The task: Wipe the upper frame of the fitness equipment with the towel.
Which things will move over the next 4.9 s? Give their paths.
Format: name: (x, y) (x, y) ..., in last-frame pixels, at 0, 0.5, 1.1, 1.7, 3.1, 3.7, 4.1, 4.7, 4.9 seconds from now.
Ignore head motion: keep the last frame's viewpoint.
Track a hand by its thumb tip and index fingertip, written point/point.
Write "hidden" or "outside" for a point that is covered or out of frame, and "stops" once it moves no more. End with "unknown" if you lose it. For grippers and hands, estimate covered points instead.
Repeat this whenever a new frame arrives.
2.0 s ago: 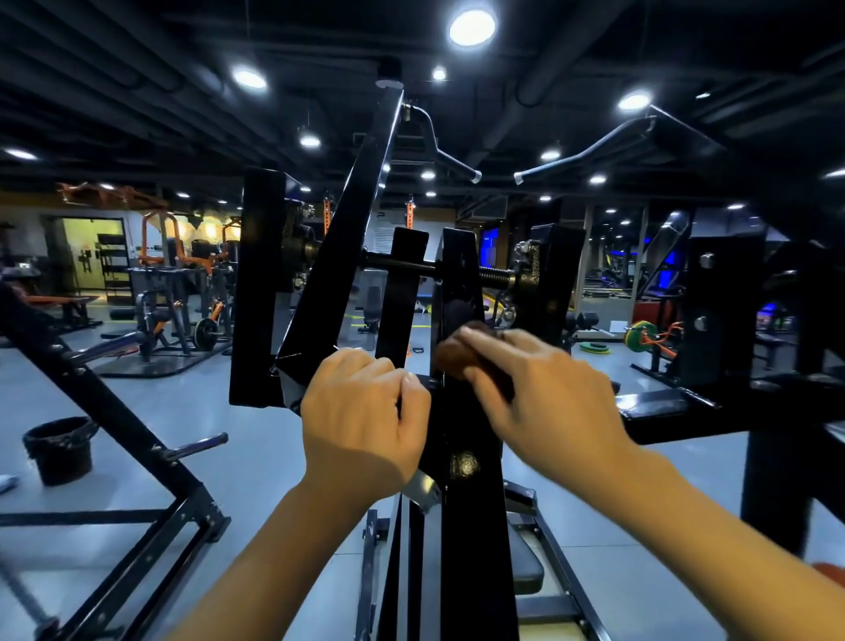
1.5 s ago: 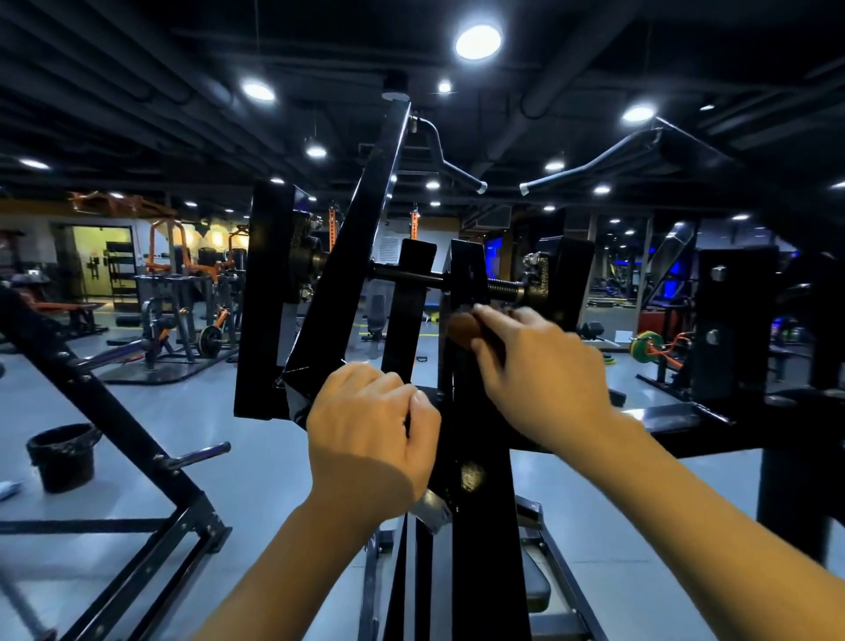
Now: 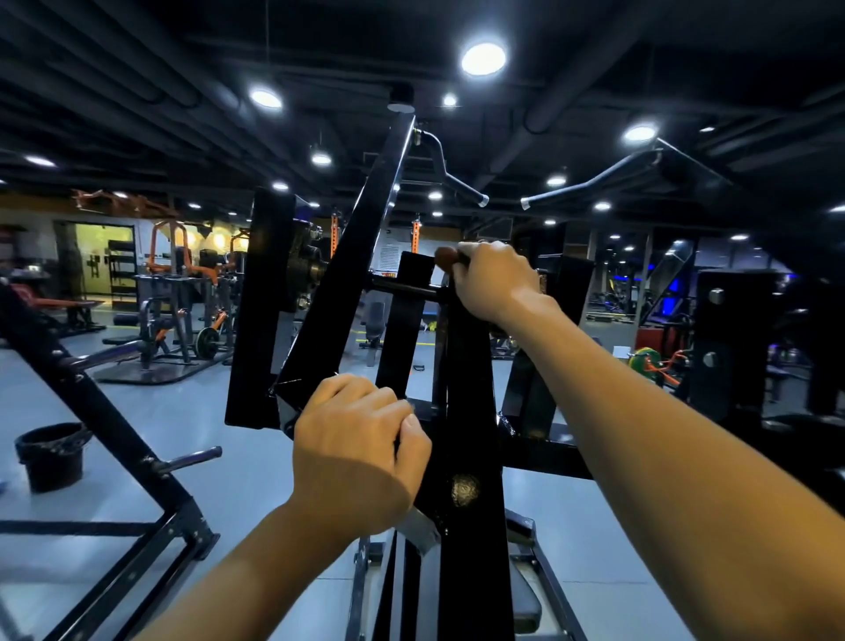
brown towel: (448, 259) (455, 254) (508, 433) (578, 443) (337, 436) (408, 443) (463, 477) (464, 372) (462, 279)
left hand: (401, 405)/(392, 445) (399, 408)/(393, 446) (414, 400)/(414, 438) (495, 504)/(470, 483) (224, 413)/(280, 394) (295, 406)/(313, 373) (356, 386)/(372, 401) (396, 402)/(388, 440) (395, 399)/(393, 432)
right hand: (459, 262)/(457, 258) (467, 261)/(462, 256) (501, 419)/(476, 402) (667, 394)/(578, 396) (355, 465)/(349, 393) (425, 447)/(411, 396) (462, 491)/(443, 430) (476, 382)/(450, 344) (465, 284)/(449, 263)

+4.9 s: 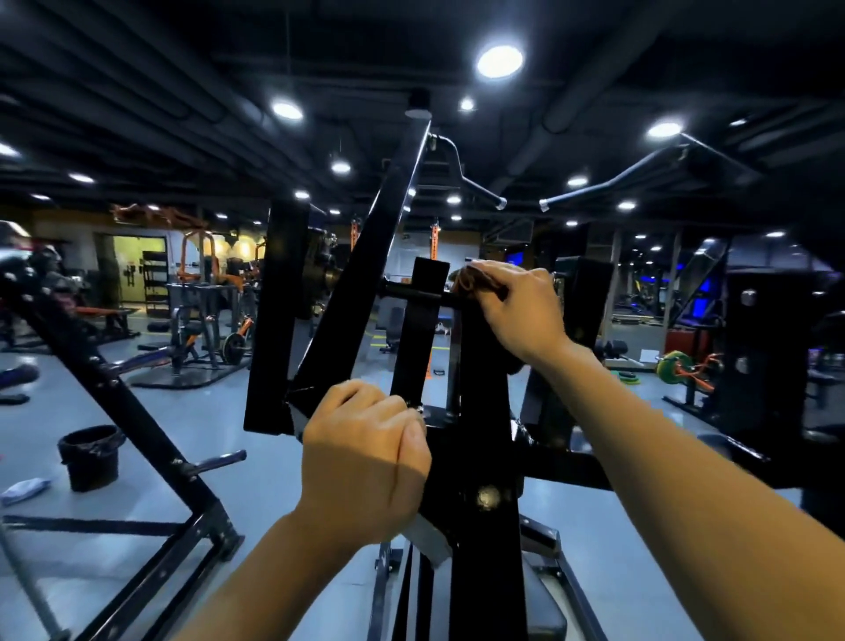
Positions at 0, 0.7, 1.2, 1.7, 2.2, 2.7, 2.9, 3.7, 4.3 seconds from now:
brown towel: (475, 283) (475, 262) (477, 258) (562, 492) outside outside outside outside outside
left hand: (405, 406)/(404, 440) (405, 414)/(406, 445) (405, 417)/(410, 444) (447, 423)/(430, 453) (742, 614)/(741, 636) (832, 639)/(823, 634) outside outside outside
right hand: (478, 289)/(463, 267) (481, 271)/(475, 267) (482, 269)/(479, 272) (544, 487)/(527, 488) outside/(769, 588) outside outside outside outside

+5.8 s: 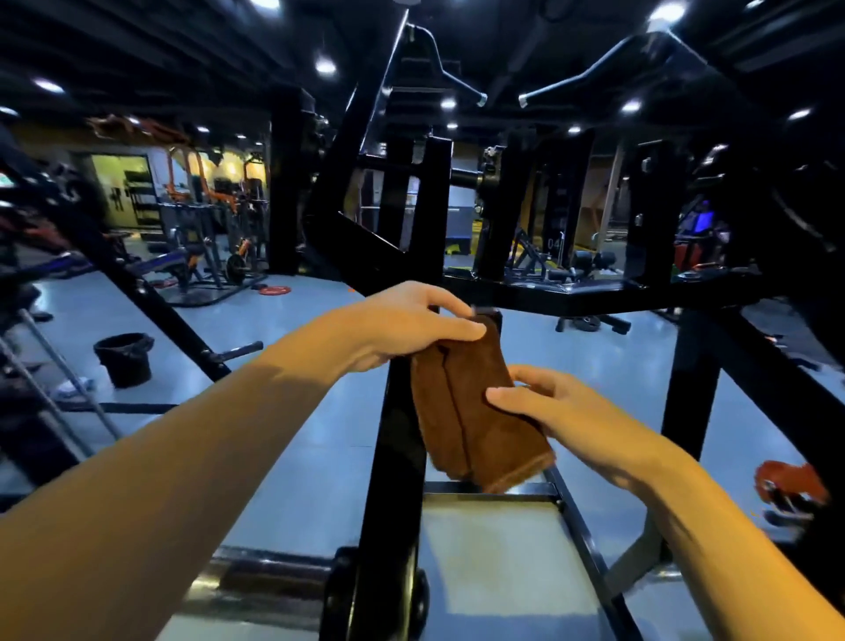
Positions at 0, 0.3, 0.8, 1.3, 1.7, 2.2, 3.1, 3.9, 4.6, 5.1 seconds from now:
brown towel: (475, 403) (452, 423) (391, 448) (343, 551) (361, 455) (368, 413) (384, 341) (422, 157) (401, 219) (382, 256)
left hand: (483, 326)/(478, 325) (443, 317)/(444, 328) (254, 513)/(229, 556) (229, 522)/(202, 591) (206, 534)/(200, 580) (206, 529)/(212, 563) (331, 282)/(350, 275) (371, 227)/(384, 247) (371, 234)/(381, 226) (268, 210)/(298, 203)
right hand: (489, 387)/(474, 380) (449, 376)/(432, 378) (365, 475)/(415, 407) (333, 576)/(389, 494) (354, 473)/(402, 415) (367, 428)/(403, 376) (381, 351)/(415, 309) (425, 156)/(444, 141) (406, 213)/(420, 192) (346, 251)/(360, 213)

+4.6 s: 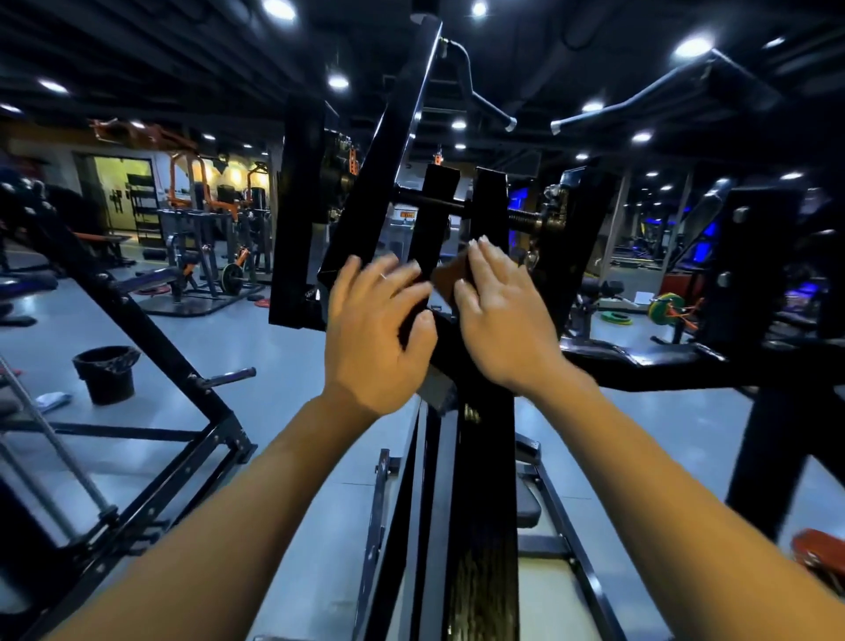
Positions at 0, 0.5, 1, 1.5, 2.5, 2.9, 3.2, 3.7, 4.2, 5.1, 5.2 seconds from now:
brown towel: (452, 280) (432, 339) (406, 323) (357, 276) (390, 281) (415, 318) (453, 261) (478, 164) (465, 333) outside outside
left hand: (417, 305)/(426, 290) (275, 265)/(316, 253) (288, 278)/(319, 260) (279, 279)/(322, 264) (284, 290)/(319, 266) (291, 277)/(317, 249) (411, 276)/(427, 292) (403, 284)/(425, 310) (419, 319)/(410, 309) (391, 626)/(437, 602) (416, 634)/(444, 610)
right hand: (462, 276)/(476, 244) (384, 332)/(401, 276) (348, 317)/(368, 255) (350, 284)/(390, 244) (368, 271)/(401, 259) (419, 328)/(426, 277) (451, 260)/(460, 222) (477, 166)/(494, 148) (463, 330)/(454, 287) outside outside

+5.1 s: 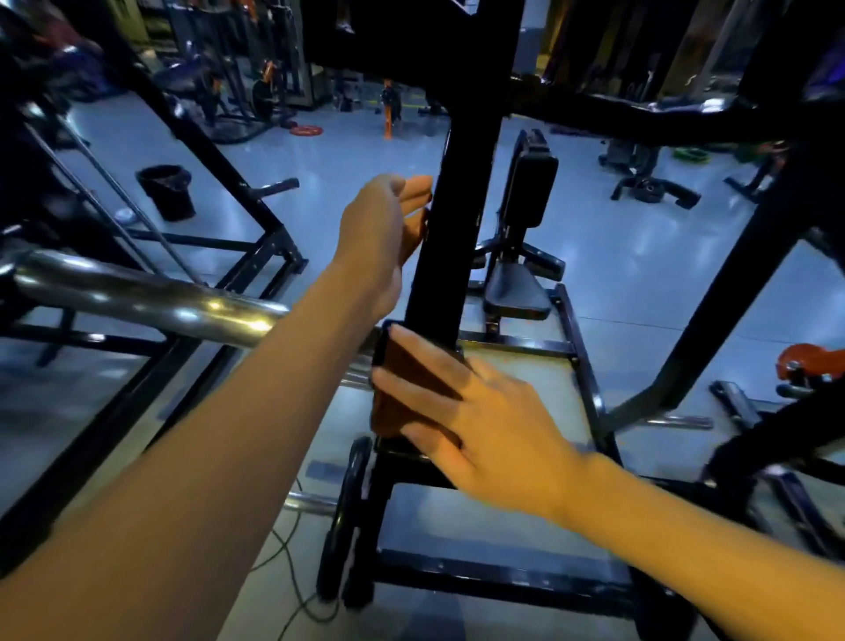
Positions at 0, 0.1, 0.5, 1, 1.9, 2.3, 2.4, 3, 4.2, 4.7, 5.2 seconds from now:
brown towel: (407, 386) (412, 424) (710, 382) (707, 340) (665, 222) (767, 93) (758, 81) (709, 87) (689, 101) (694, 97) (679, 100)
left hand: (399, 190)/(431, 192) (414, 186)/(434, 186) (621, 264)/(621, 275) (679, 279)/(690, 285) (655, 173)/(655, 184) (611, 124)/(575, 49) (616, 119)/(598, 43) (612, 110)/(558, 44) stops
right hand: (402, 424)/(369, 372) (414, 469)/(372, 426) (711, 315)/(657, 312) (738, 300)/(700, 306) (681, 183)/(671, 169) (788, 88)/(783, 64) (773, 81)/(772, 53) (695, 105)/(683, 96) (706, 99)/(691, 89) (714, 92)/(689, 84) (698, 100)/(667, 87)

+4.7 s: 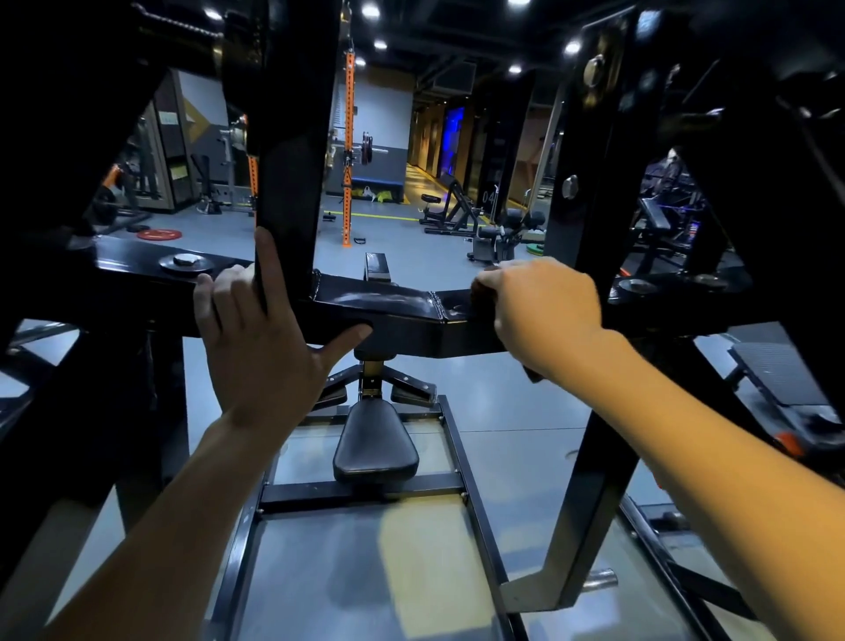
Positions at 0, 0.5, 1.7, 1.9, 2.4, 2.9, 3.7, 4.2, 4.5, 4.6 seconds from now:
brown towel: (485, 296) (461, 306) (475, 305) (458, 281) (454, 294) (464, 305) (476, 301) (480, 304) (478, 286) (455, 303)
right hand: (507, 292)/(475, 278) (486, 307)/(442, 287) (492, 298)/(457, 276) (472, 283)/(461, 273) (469, 291)/(446, 276) (487, 310)/(452, 292) (503, 309)/(472, 288) (509, 307)/(477, 287) (496, 297)/(479, 282) (486, 314)/(454, 289)

